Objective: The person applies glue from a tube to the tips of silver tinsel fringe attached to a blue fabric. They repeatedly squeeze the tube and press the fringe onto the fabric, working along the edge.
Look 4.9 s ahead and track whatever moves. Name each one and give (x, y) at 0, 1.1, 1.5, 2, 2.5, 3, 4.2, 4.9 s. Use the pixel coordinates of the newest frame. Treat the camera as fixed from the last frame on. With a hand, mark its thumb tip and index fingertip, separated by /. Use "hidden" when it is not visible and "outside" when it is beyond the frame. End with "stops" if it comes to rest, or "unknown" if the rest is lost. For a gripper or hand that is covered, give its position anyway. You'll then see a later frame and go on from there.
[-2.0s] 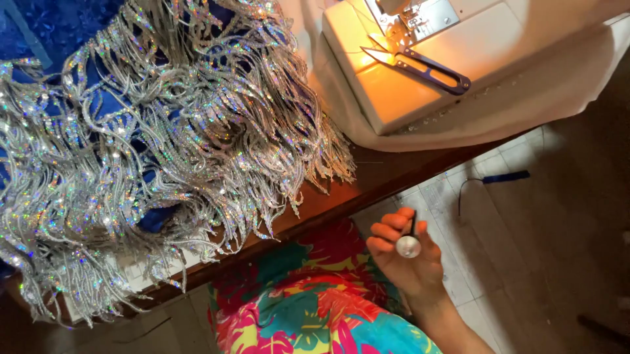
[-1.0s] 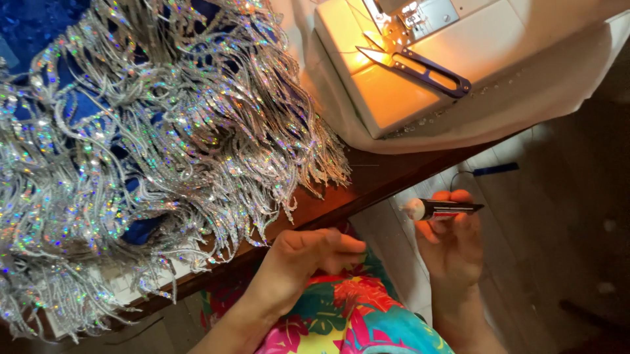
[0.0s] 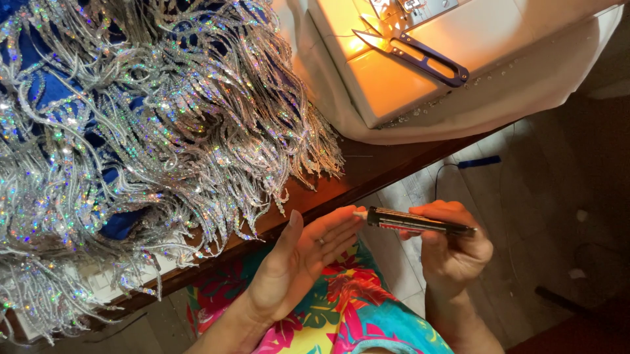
black and red glue tube: (417, 223) (413, 215) (404, 217) (405, 218) (399, 217) (399, 219) (465, 207) (459, 207)
silver tinsel fringe on blue fabric: (144, 136) (144, 136) (144, 136) (144, 136) (144, 136) (144, 136) (154, 124) (155, 132)
left hand: (293, 214)/(358, 211) (288, 212)/(351, 209) (288, 214)/(347, 208) (285, 211)/(346, 208) (285, 213)/(343, 209) (283, 212)/(342, 206) (313, 131)/(302, 145) (296, 160)/(286, 166)
right hand: (427, 232)/(422, 215) (424, 223)/(421, 212) (414, 225)/(413, 211) (414, 226)/(413, 213) (408, 224)/(409, 211) (408, 226)/(410, 212) (489, 215)/(472, 201) (482, 214)/(466, 201)

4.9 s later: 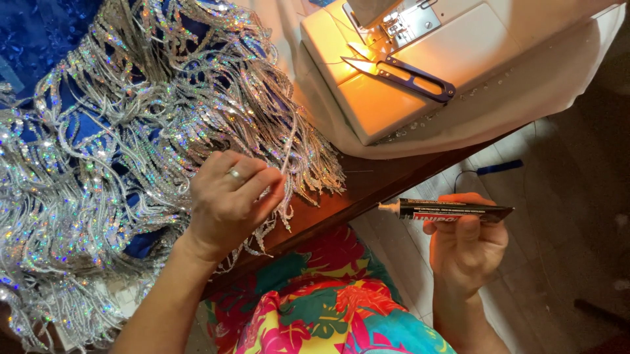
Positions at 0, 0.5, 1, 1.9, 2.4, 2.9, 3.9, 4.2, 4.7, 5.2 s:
black and red glue tube: (450, 210) (452, 212) (457, 213) (456, 213) (453, 212) (452, 211) (448, 213) (445, 212) (442, 215) (405, 212)
left hand: (284, 171)/(275, 178) (319, 181)/(303, 172) (319, 170)/(307, 176) (320, 167)/(310, 174) (271, 170)/(263, 172) (218, 159)/(215, 172) (164, 246)/(145, 260) (190, 247)/(176, 240) (318, 196)/(302, 201) (304, 207)/(309, 206)
right hand: (471, 216)/(457, 204) (474, 218)/(459, 204) (480, 218)/(465, 204) (480, 219)/(469, 202) (477, 217)/(462, 202) (474, 218)/(460, 201) (471, 220)/(453, 204) (467, 218)/(450, 201) (464, 219)/(448, 205) (425, 219)/(409, 203)

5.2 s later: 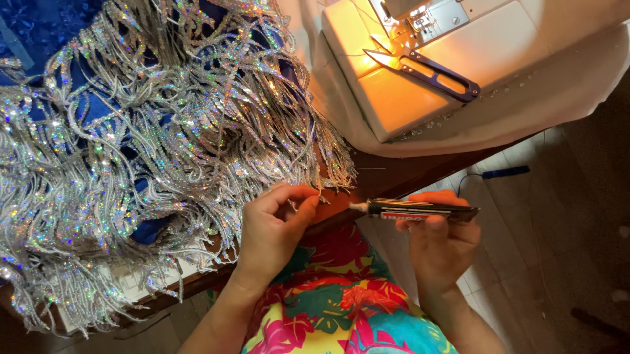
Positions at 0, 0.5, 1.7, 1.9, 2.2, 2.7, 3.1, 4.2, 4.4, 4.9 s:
black and red glue tube: (417, 210) (375, 212) (401, 215) (359, 192) (327, 170) (376, 178) (424, 199) (325, 166) (326, 165) (343, 176)
silver tinsel fringe on blue fabric: (168, 143) (164, 142) (155, 142) (152, 142) (151, 142) (153, 143) (158, 145) (153, 146) stops
left hand: (314, 200)/(318, 200) (309, 196)/(320, 196) (311, 206)/(310, 202) (307, 204)/(309, 201) (302, 205)/(299, 201) (311, 213)/(304, 192) (343, 233)/(315, 185) (344, 246)/(313, 194) (345, 249)/(317, 199) (307, 217)/(294, 206)
right hand: (438, 219)/(421, 202) (385, 224)/(386, 208) (432, 205)/(409, 196) (388, 173)/(365, 166) (353, 146)/(326, 143) (402, 157)/(379, 154) (449, 180)/(427, 175) (351, 153)/(327, 145) (351, 150)/(328, 145) (368, 161)/(346, 153)

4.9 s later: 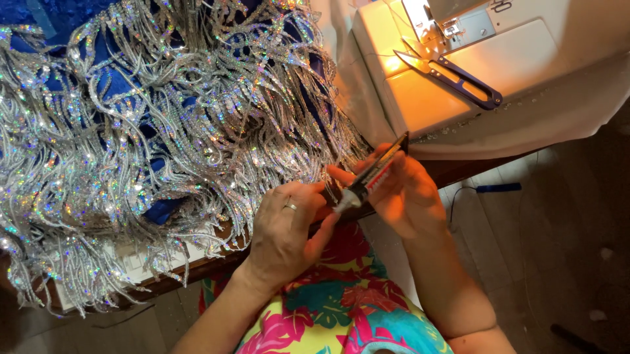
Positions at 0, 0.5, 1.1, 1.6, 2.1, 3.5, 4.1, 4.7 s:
black and red glue tube: (375, 174) (421, 191) (427, 225) (410, 228) (404, 226) (478, 210) (373, 176) (340, 145)
left hand: (333, 212)/(321, 200) (352, 245)/(333, 185) (337, 235)/(352, 209) (345, 244)/(356, 213) (343, 244)/(353, 212) (360, 228)/(335, 176) (359, 229)/(331, 178) (363, 238)/(331, 184)
right hand: (402, 161)/(380, 152) (441, 194)/(438, 175) (442, 237)/(435, 218) (419, 241)/(422, 222) (414, 237)/(413, 217) (499, 218)/(494, 203) (406, 165)/(393, 151) (356, 134)/(341, 128)

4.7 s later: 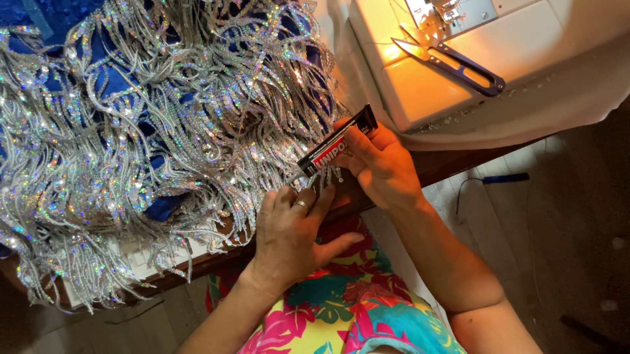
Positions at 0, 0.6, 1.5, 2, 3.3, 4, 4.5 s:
black and red glue tube: (337, 145) (336, 144) (333, 150) (410, 187) (369, 190) (474, 212) (479, 214)
left hand: (362, 239)/(328, 185) (366, 232)/(335, 173) (368, 268)/(339, 226) (313, 177)/(315, 151) (336, 145)/(353, 101) (333, 147)/(355, 98) (282, 257)/(298, 211)
right hand: (352, 134)/(337, 127) (353, 132)/(338, 126) (350, 136)/(333, 133) (437, 167)/(411, 159) (392, 176)/(371, 169) (499, 195)/(476, 192) (504, 197)/(480, 193)

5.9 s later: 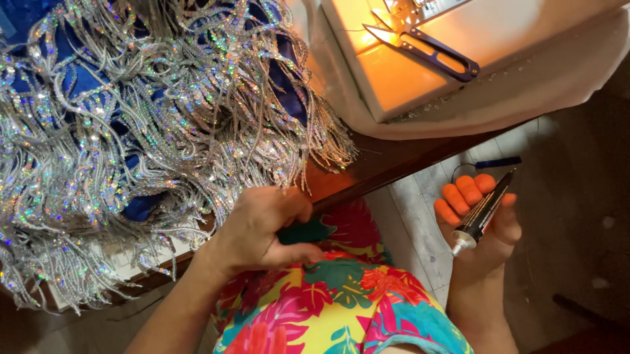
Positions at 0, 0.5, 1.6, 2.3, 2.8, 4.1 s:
black and red glue tube: (483, 211) (481, 189) (407, 179) (424, 178) (438, 178) (450, 230)
silver tinsel fringe on blue fabric: (163, 120) (163, 120) (177, 129) (179, 131) (179, 130) (188, 116)
left hand: (319, 259)/(298, 224) (387, 247)/(365, 157) (362, 244)/(353, 162) (366, 236)/(350, 163) (335, 213)/(333, 177) (309, 213)/(378, 217)
right hand: (511, 197)/(489, 193) (508, 181)/(488, 171) (438, 170)/(422, 158) (460, 172)/(444, 158) (473, 174)/(456, 156) (462, 243)/(469, 228)

